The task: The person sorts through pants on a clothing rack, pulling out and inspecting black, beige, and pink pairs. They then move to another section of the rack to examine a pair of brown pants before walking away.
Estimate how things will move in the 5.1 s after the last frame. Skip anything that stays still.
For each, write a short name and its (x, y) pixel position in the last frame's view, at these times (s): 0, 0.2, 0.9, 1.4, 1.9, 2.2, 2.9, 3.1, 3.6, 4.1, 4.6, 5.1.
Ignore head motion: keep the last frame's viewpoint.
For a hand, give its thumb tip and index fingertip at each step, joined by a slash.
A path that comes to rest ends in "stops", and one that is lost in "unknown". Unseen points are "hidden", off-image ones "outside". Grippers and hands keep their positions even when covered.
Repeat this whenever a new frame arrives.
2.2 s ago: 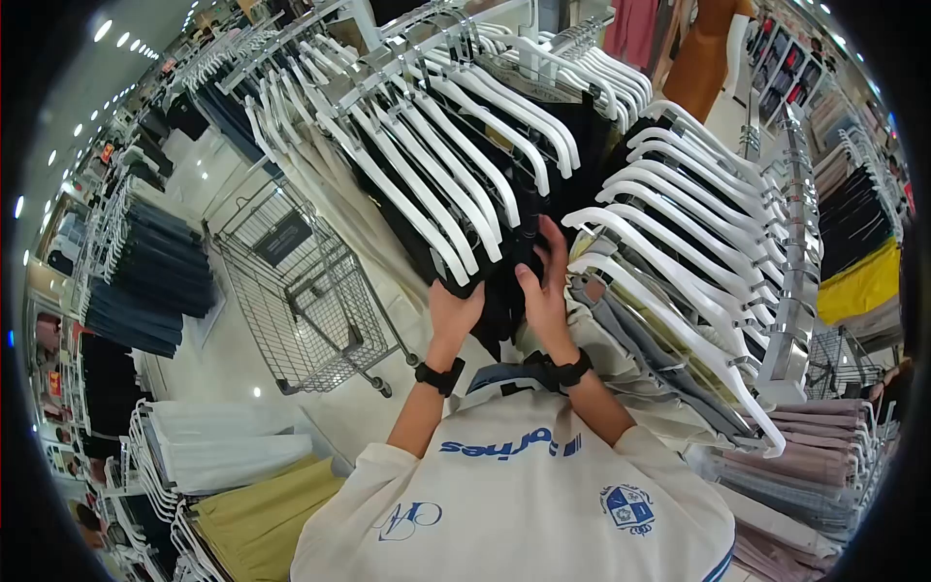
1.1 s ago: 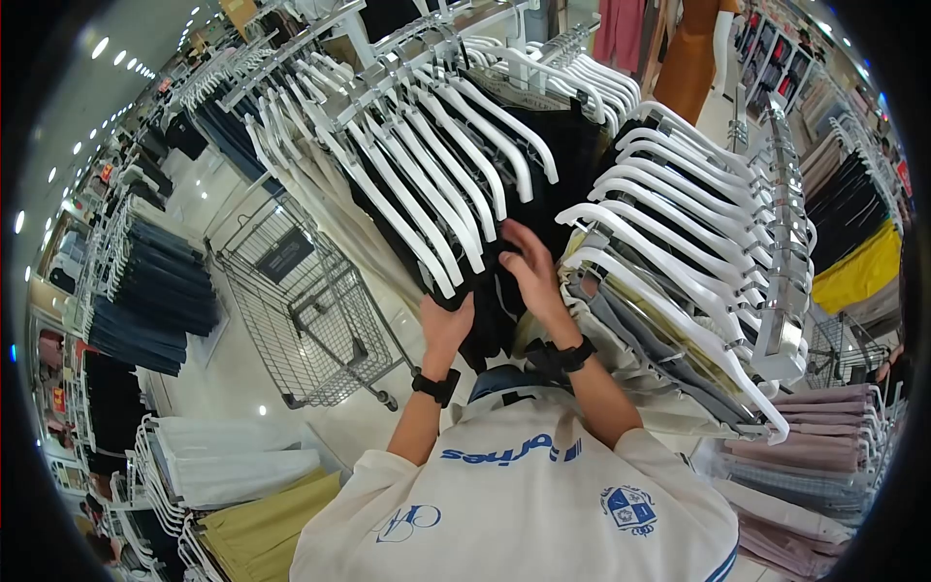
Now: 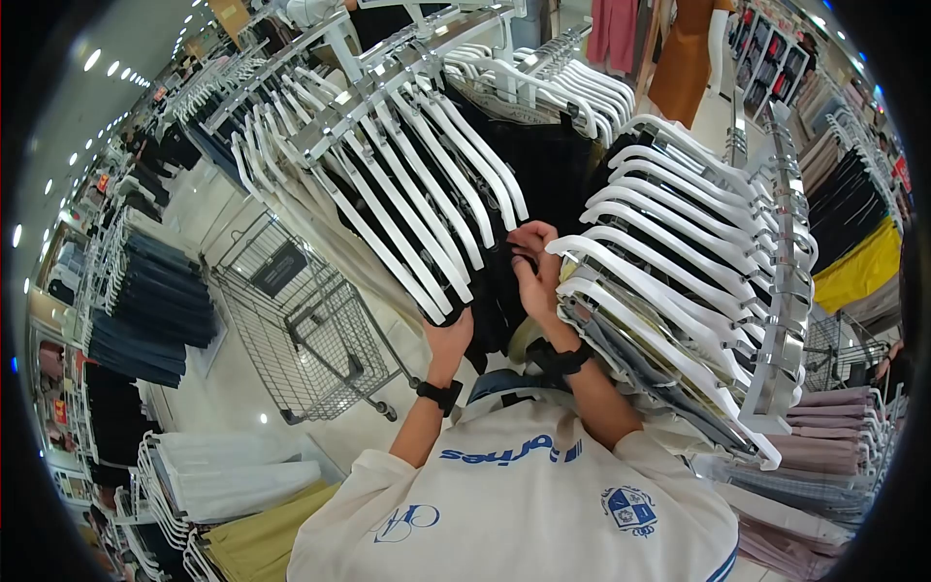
black pants with metal buttons: (393, 276) (392, 273) (396, 276) (394, 278) (389, 282) (423, 278) (451, 281) (443, 286) (421, 262) stops
black pants on hanger: (531, 196) (536, 200) (534, 193) (539, 220) (568, 223) hidden hidden hidden hidden hidden hidden hidden
pale beige pants with gray waistband: (640, 400) (640, 400) (640, 400) (640, 400) (640, 400) (640, 400) (640, 400) (640, 400) (640, 400) (640, 400) (618, 405) (611, 428)
left hand: (465, 295)/(459, 284) (462, 297)/(457, 288) (467, 298)/(463, 290) (466, 306)/(459, 292) (355, 278)/(330, 236) (374, 201)/(351, 163) (383, 189)/(356, 153) (385, 190)/(354, 157) (405, 285)/(406, 281) (497, 362)/(500, 363) (543, 373)/(553, 370) (511, 410)/(519, 407)
right hand: (517, 260)/(524, 228) (533, 222)/(557, 198) (533, 209)/(553, 183) (512, 238)/(511, 230) (524, 284)/(523, 279) (530, 340)/(530, 332) (559, 413)/(558, 418) (560, 424)/(556, 429) (573, 458)/(571, 460) (622, 444)/(640, 448) (659, 438)/(660, 426) (668, 448)/(662, 444)

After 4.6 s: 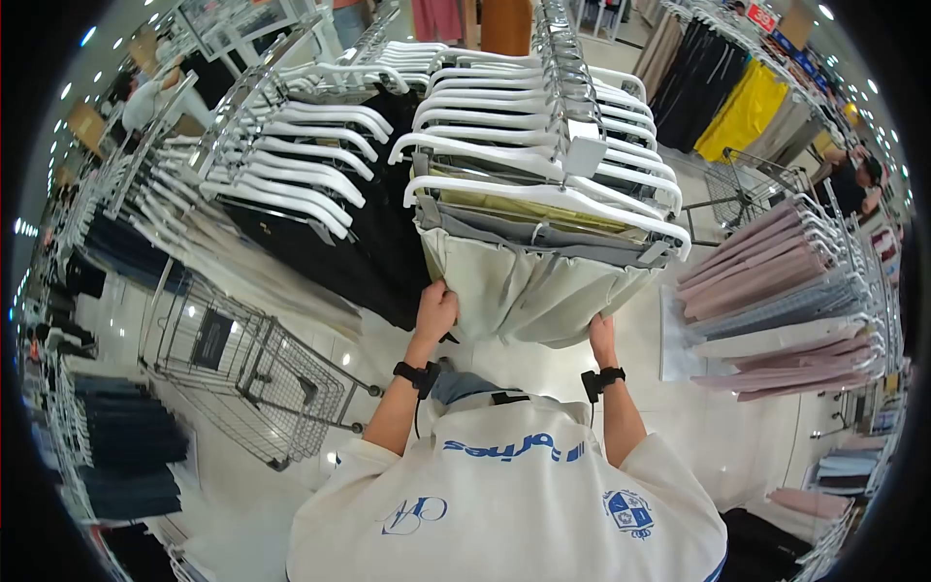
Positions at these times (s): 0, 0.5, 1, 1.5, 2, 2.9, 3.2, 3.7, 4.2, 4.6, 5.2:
pale beige pants with gray waistband: (527, 284) (538, 311) (545, 322) (525, 328) (510, 320) (538, 332) (533, 326) (531, 326) (541, 322) (541, 321) (551, 307)
mustard yellow pants: (524, 211) (524, 211) (524, 211) (524, 211) (577, 250) (537, 229) (518, 214) (510, 208) (521, 217) (522, 217) (534, 238)
cream white pants: hidden hidden hidden (624, 251) (624, 251) (622, 287) (614, 275) (592, 235) (589, 231) (585, 229) (581, 237)
dusty pink pants: hidden hidden hidden hidden hidden (627, 314) (630, 303) (634, 282) (621, 290) (615, 311) (611, 254)
left hand: (452, 292)/(460, 287) (442, 337)/(449, 334) (452, 352)/(458, 351) (569, 394)/(547, 361) (515, 374)/(514, 366) (553, 364)/(541, 351) (542, 364)/(536, 357) (546, 365)/(537, 357) (554, 350)/(546, 345) (552, 353)/(544, 346) (575, 329)/(559, 314)
right hand: (595, 309)/(590, 300) (613, 318)/(607, 319) (611, 322)/(605, 324) (538, 383)/(531, 377) (579, 339)/(579, 329) (561, 359)/(547, 363) (605, 311)/(590, 313) (605, 316)/(592, 325) (594, 318)/(581, 323) (628, 283)/(610, 281) (605, 311)/(592, 324)

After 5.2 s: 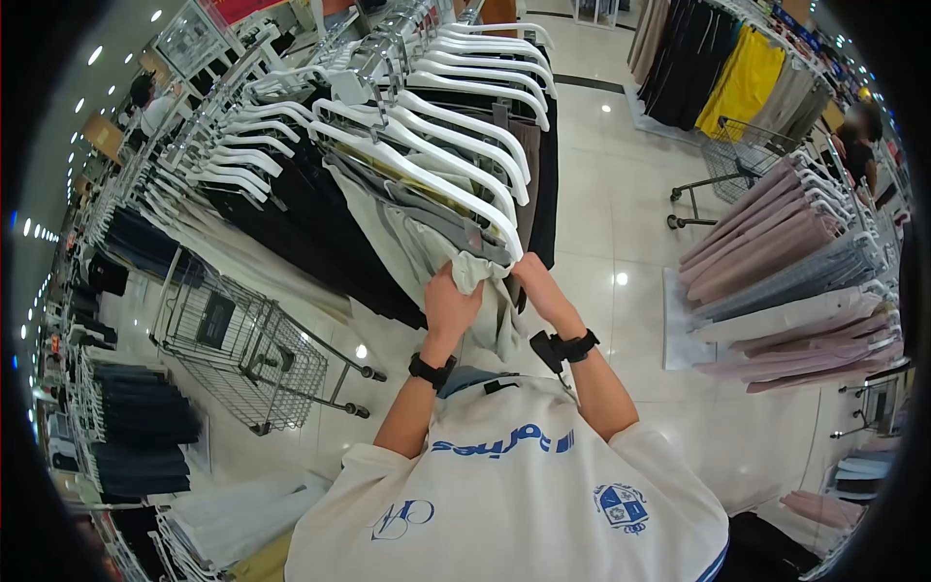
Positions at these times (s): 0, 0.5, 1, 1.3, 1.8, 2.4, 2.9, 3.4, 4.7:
pale beige pants with gray waistband: (419, 244) (413, 249) (415, 246) (437, 246) (425, 266) (405, 268) (413, 245) (400, 231) (411, 217)
mustard yellow pants: (429, 189) (426, 200) (423, 192) (424, 182) (418, 205) (407, 211) (407, 192) (405, 186) (414, 174)
dusty pink pants: (509, 196) (488, 195) hidden hidden hidden hidden hidden hidden hidden
brown pants: (527, 160) (519, 171) (512, 206) (519, 187) hidden hidden hidden hidden hidden
black pants on hanger: (547, 189) (547, 189) (547, 189) (547, 189) (515, 141) (519, 155) (508, 185) (510, 192) hidden
black pants on hanger: hidden hidden hidden hidden (550, 121) (550, 121) (548, 131) (550, 135) (544, 156)
left hand: (485, 281)/(469, 266) (476, 289)/(465, 272) (512, 268)/(494, 247) (516, 251)/(499, 240) (508, 297)/(470, 271) (486, 313)/(491, 290) (497, 261)/(490, 255) (501, 252)/(491, 240) (514, 232)/(503, 219)
right hand: (511, 260)/(501, 275) (535, 202)/(519, 191) (518, 243)/(501, 244) (532, 216)/(521, 226) (551, 174)/(547, 159) (510, 216)/(497, 212) (549, 164)/(550, 147) (532, 159)/(535, 153) (536, 144)/(542, 140)

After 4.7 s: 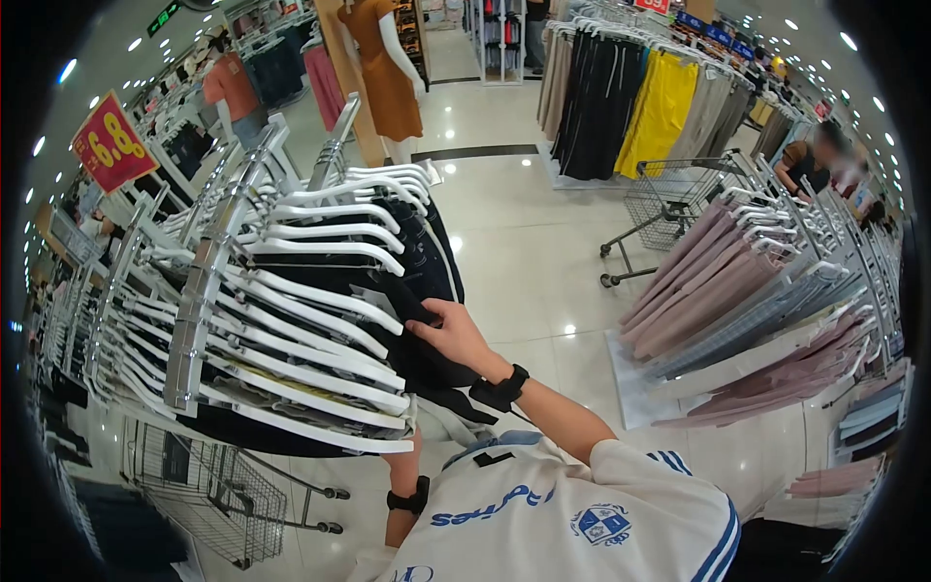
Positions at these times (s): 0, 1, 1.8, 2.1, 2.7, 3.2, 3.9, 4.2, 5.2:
pale beige pants with gray waistband: (305, 418) (307, 419) (310, 410) (307, 404) (309, 402) (307, 406) (314, 440) (328, 475) (285, 453)
black pants on hanger: (415, 349) (428, 375) hidden hidden hidden hidden hidden hidden hidden
black pants on hanger: (415, 284) (412, 310) (405, 333) (412, 346) (424, 352) hidden hidden hidden hidden
black pants on hanger: hidden (430, 273) (430, 273) (430, 273) (409, 279) (402, 338) (434, 335) (434, 335) hidden
left hand: (410, 410)/(396, 400) (409, 406)/(396, 394) (414, 385)/(395, 374) (401, 380)/(385, 371) (401, 384)/(389, 377) (410, 393)/(400, 380) (400, 418)/(393, 407) (413, 459)/(410, 464) (288, 465)/(294, 459)
right hand: (408, 327)/(417, 314) (396, 342)/(399, 332) (399, 359)/(392, 359) (412, 343)/(403, 342) (399, 291)/(408, 281) (399, 329)/(400, 324) (402, 411)/(399, 399) (401, 447)/(405, 424) (423, 453)/(430, 449)

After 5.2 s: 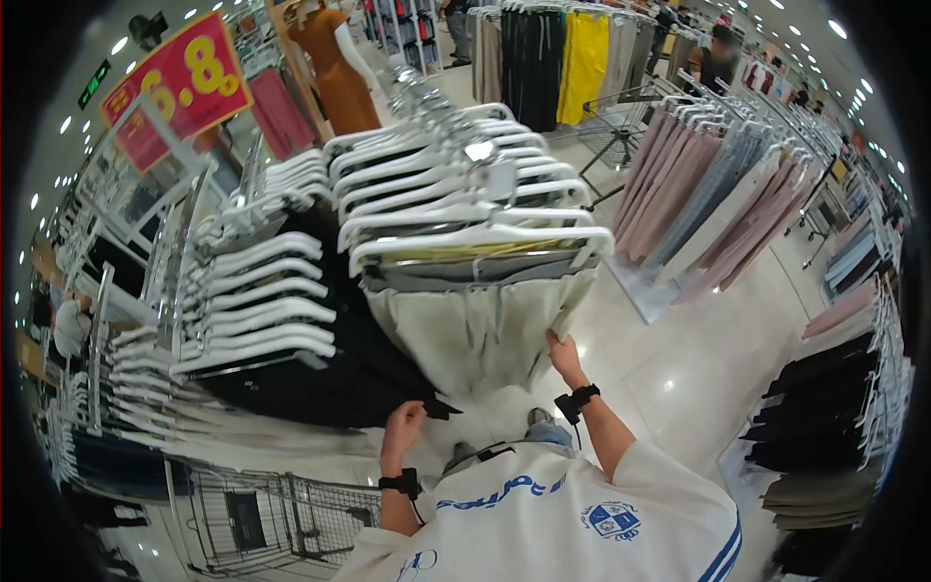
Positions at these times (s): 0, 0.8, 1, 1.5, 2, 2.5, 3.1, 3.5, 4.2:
pale beige pants with gray waistband: (480, 327) (458, 356) (459, 342) stops
left hand: (424, 412)/(425, 407) (363, 426)/(362, 414) (363, 421)/(363, 409) (386, 436)/(387, 427) (322, 419)/(307, 399) (219, 407)/(211, 397) (295, 423)/(303, 421) (311, 434)/(317, 431) (324, 437)/(326, 433)
right hand: (547, 332)/(546, 333) (526, 405)/(533, 405) (498, 463)/(512, 459) (494, 464)/(529, 449) (496, 459)/(526, 450) (504, 457)/(529, 451) (508, 462)/(527, 466) (514, 458)/(527, 461) (425, 411)/(432, 383)

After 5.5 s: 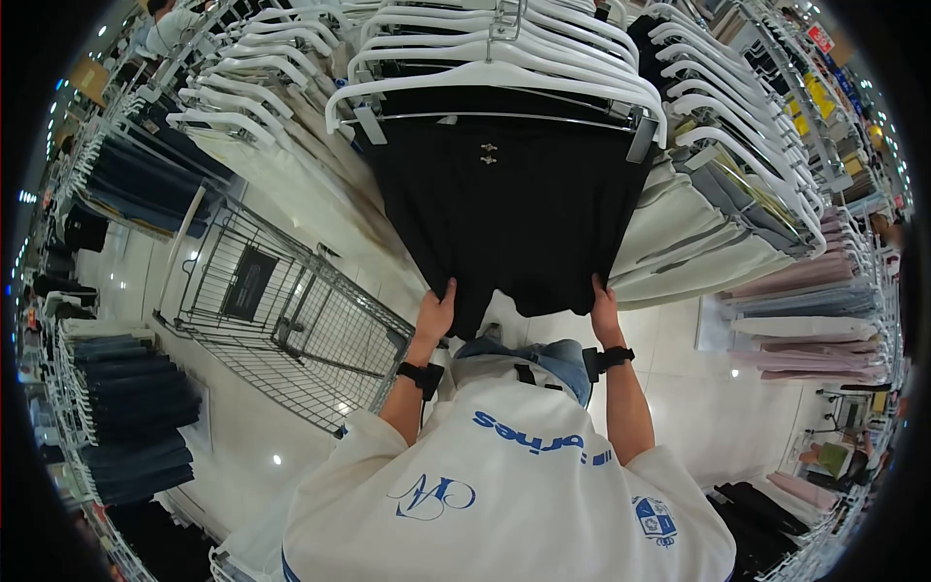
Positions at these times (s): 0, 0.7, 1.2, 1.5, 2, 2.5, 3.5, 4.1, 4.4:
black pants with metal buttons: (506, 211) (505, 213) (504, 207) (499, 210) (504, 214) (504, 211) (501, 206) (487, 198) (480, 198)
left hand: (451, 278)/(448, 289) (448, 266)/(447, 288) (451, 250)/(452, 269) (448, 252)/(449, 268) (448, 253)/(448, 260) (449, 253)/(448, 256) (456, 252)/(443, 251) (525, 306)/(508, 301) (504, 296)/(496, 288)
right hand: (595, 275)/(582, 279) (576, 293)/(577, 290) (568, 293)/(566, 295) (567, 294)/(565, 297) (566, 294)/(563, 297) (567, 293)/(565, 297) (566, 297)/(563, 299) (508, 318)/(507, 323) (513, 315)/(516, 323)

